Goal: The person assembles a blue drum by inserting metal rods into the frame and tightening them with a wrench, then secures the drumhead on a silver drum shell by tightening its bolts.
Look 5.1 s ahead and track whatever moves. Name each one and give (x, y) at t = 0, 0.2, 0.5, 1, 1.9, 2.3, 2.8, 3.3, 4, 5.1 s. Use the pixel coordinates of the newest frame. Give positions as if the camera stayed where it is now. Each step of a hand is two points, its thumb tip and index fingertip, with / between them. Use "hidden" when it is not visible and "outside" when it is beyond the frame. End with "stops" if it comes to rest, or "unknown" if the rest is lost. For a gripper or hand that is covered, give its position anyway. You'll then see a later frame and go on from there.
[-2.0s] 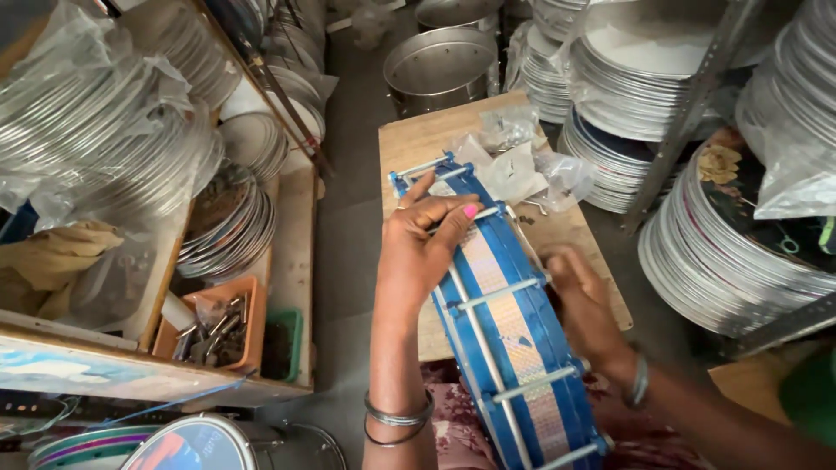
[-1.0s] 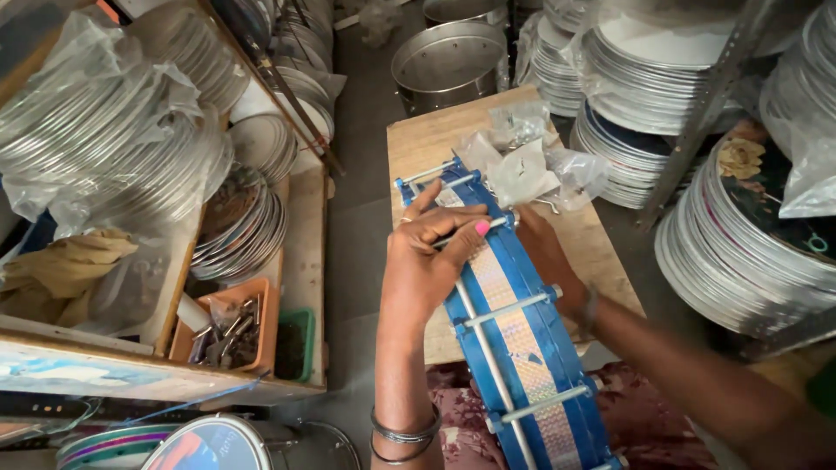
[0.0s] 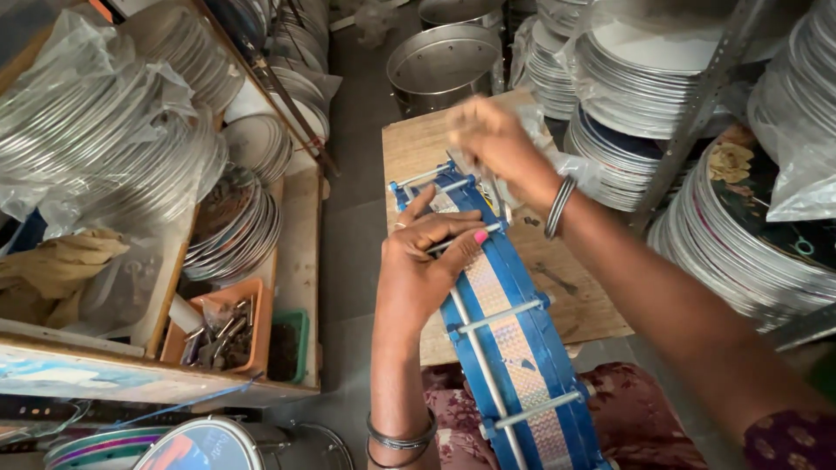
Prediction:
silver open-ended wrench: (490, 187) (506, 213) (532, 253) (526, 180) (558, 251) (530, 181) (547, 220) (562, 254) (498, 181) (563, 199)
right hand: (450, 137)/(449, 126) (484, 213)/(479, 209) (563, 276)/(545, 267) (482, 118)/(483, 121) (579, 264)/(571, 247) (490, 138)/(487, 132) (485, 219)/(477, 216) (566, 274)/(572, 256) (467, 155)/(471, 149) (540, 226)/(527, 209)

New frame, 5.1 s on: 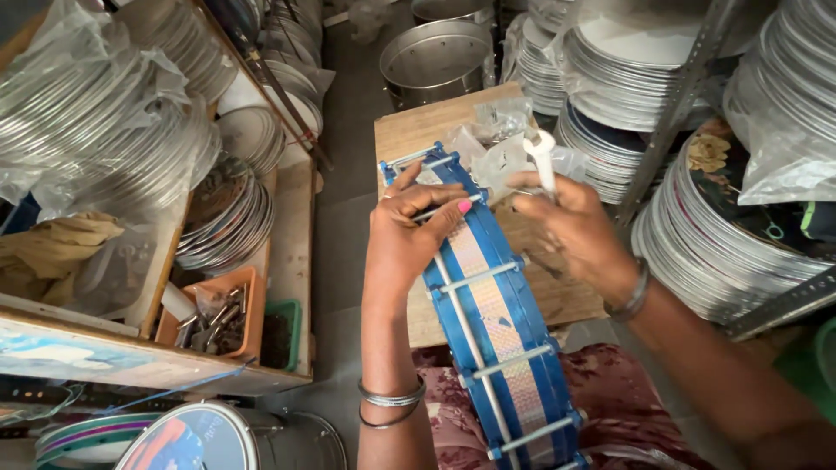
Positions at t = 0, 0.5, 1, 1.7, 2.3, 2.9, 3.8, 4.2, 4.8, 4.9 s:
blue drum with metal rods: (486, 307) (484, 309) (486, 310) (489, 308) (490, 306) (486, 308) (479, 288) (449, 262) (468, 256) (473, 251)
silver open-ended wrench: (546, 176) (508, 178) (507, 174) (509, 175) (520, 175) (509, 177) (484, 109) (470, 162) (532, 206) (539, 204)
left hand: (466, 205)/(462, 192) (464, 204)/(460, 190) (462, 200)/(460, 192) (464, 206)/(462, 186) (465, 201)/(467, 189) (420, 191)/(410, 147) (410, 167)/(378, 142) (418, 234)/(347, 173) (409, 139)/(361, 106) (410, 120)/(365, 88)
right hand: (523, 203)/(511, 187) (492, 195)/(484, 188) (493, 185)/(491, 199) (494, 185)/(488, 194) (499, 188)/(487, 191) (487, 185)/(477, 182) (463, 128)/(455, 128) (456, 194)/(448, 171) (508, 240)/(509, 222) (514, 237)/(516, 219)

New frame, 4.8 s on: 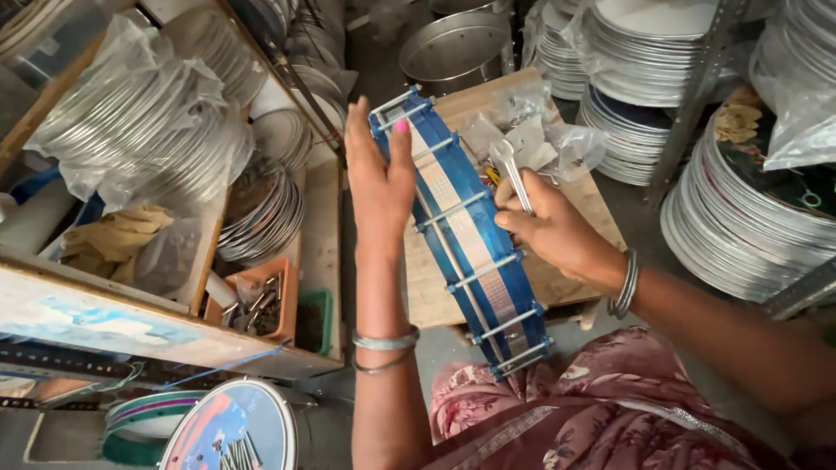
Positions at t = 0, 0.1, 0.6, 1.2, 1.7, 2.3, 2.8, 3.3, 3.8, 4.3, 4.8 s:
blue drum with metal rods: (460, 232) (466, 229) (463, 234) (456, 239) (459, 252) (460, 254) (459, 256) (460, 257) (464, 261) (465, 256) (467, 248)
silver open-ended wrench: (519, 185) (525, 183) (523, 187) (510, 131) (471, 131) (470, 130) (450, 111) (445, 105) (438, 105) (436, 100) (458, 121)
left hand: (402, 127)/(359, 100) (403, 111)/(363, 85) (405, 114)/(392, 107) (403, 137)/(401, 127) (419, 179)/(412, 156) (420, 187)/(413, 159) (423, 196)/(414, 166) (422, 205)/(413, 169) (432, 209)/(420, 174) (428, 204)/(417, 168) (434, 191)/(403, 151)
right hand: (498, 217)/(499, 201) (503, 215)/(505, 198) (503, 217)/(503, 203) (494, 146)/(489, 148) (453, 145)/(448, 144) (454, 140)/(465, 153) (433, 125)/(429, 123) (433, 113)/(436, 125) (424, 114)/(424, 120) (423, 111)/(426, 118) (433, 130)/(431, 130)

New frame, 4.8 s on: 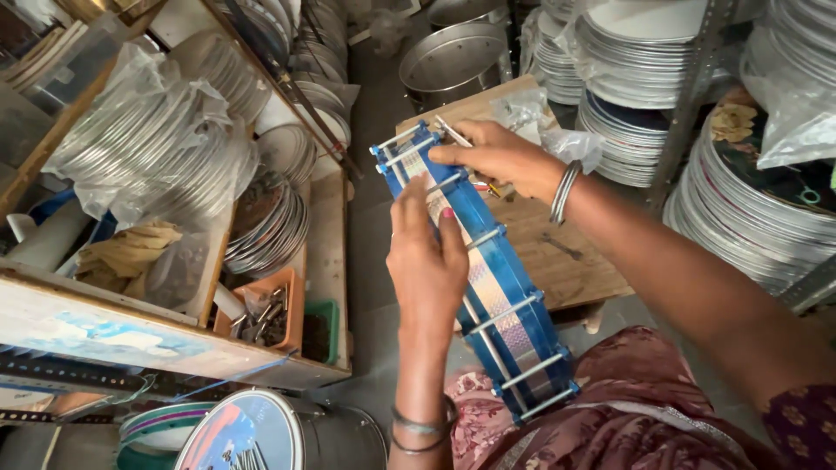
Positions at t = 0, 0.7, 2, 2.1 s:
blue drum with metal rods: (479, 270) (477, 257) (453, 214) (455, 210)
silver open-ended wrench: (464, 142) (468, 139) (574, 247) (572, 248)
left hand: (444, 215)/(411, 176) (423, 186)/(417, 158) (386, 117)/(372, 100) (384, 118)/(372, 101)
right hand: (439, 152)/(436, 152) (452, 160)/(442, 159) (578, 262)/(579, 249) (575, 260)/(577, 243)

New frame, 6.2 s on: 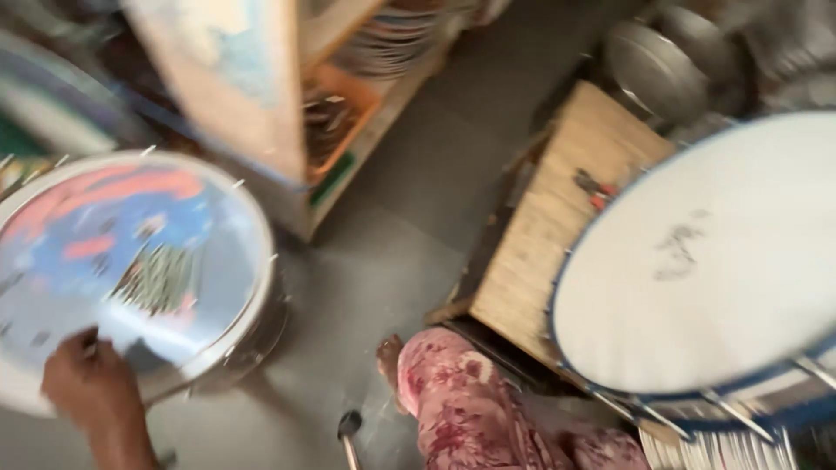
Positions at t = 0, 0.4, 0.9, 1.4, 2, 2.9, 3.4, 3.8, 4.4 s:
blue drum with metal rods: hidden (728, 245) outside outside outside outside outside outside outside
small metal nut: (90, 350) hidden hidden hidden hidden outside outside outside outside
left hand: (109, 354)/(101, 344) (322, 324)/(319, 309) outside outside outside outside outside outside outside

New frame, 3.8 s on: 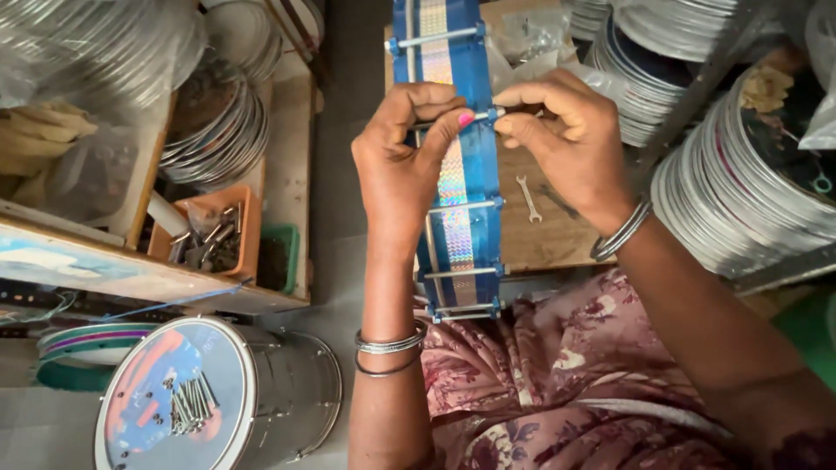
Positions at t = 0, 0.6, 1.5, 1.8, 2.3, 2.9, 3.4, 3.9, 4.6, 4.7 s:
left hand: (466, 113)/(448, 95) (466, 122)/(448, 103) (471, 126)/(455, 107) (462, 124)/(446, 103) (463, 127)/(449, 97) (465, 118)/(446, 72) (481, 220)/(470, 203) (477, 219)/(464, 208) stops
right hand: (504, 119)/(499, 102) (509, 121)/(502, 115) (501, 111)/(512, 120) (478, 143)/(485, 117) (475, 140)/(470, 122) (473, 129)/(470, 107) (537, 203)/(524, 178) (509, 216)/(499, 194) (512, 202)/(506, 201) (516, 200)/(506, 201)

